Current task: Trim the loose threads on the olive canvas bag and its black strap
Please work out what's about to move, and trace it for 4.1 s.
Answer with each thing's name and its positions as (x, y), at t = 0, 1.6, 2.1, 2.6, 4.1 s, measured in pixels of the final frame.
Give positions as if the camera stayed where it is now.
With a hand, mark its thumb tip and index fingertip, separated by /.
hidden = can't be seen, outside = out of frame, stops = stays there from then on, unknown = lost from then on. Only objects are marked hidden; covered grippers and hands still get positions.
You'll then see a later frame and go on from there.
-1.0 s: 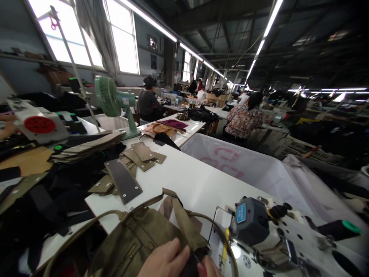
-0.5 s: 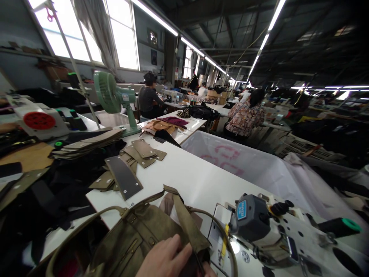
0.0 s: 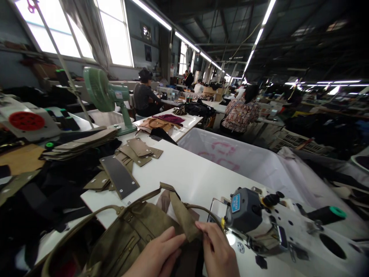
left hand: (174, 249)/(186, 252) (167, 259)/(185, 242) (171, 255)/(187, 243) (172, 252)/(186, 243) unknown

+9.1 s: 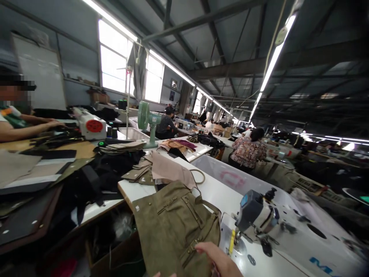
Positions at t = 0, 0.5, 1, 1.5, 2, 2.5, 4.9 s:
olive canvas bag: hidden hidden (180, 218) (180, 226) (179, 224) (178, 223) hidden
pink-handled thread snips: hidden hidden (206, 254) (204, 268) (204, 269) (203, 264) (255, 269)

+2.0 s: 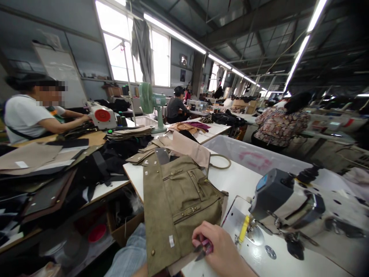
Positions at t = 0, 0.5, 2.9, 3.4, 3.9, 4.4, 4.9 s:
olive canvas bag: (180, 204) (179, 203) hidden hidden (188, 191) (189, 198) (189, 201)
pink-handled thread snips: (205, 249) (204, 246) (263, 274) hidden outside (218, 232) (213, 228)
right hand: (197, 240)/(194, 242) (196, 236)/(195, 241) (249, 250)/(238, 241) unknown

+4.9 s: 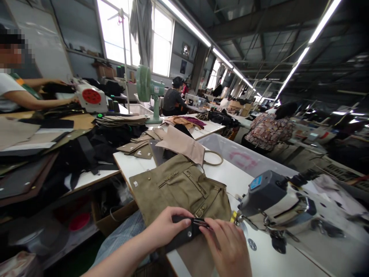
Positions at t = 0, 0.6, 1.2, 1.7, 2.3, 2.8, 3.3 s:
pink-handled thread snips: (204, 224) (204, 223) (204, 223) (204, 224) (203, 224) (202, 227) (200, 243)
left hand: (192, 223)/(193, 220) (192, 223)/(194, 221) (192, 223)/(194, 222) (192, 225)/(195, 225) (192, 225)/(194, 225) (192, 226)/(195, 226) (195, 220)/(194, 231)
right hand: (204, 229)/(206, 220) (205, 229)/(206, 221) (205, 229)/(207, 222) (204, 229)/(207, 225) (203, 230)/(204, 222) (205, 229)/(206, 230) (191, 233)/(203, 243)

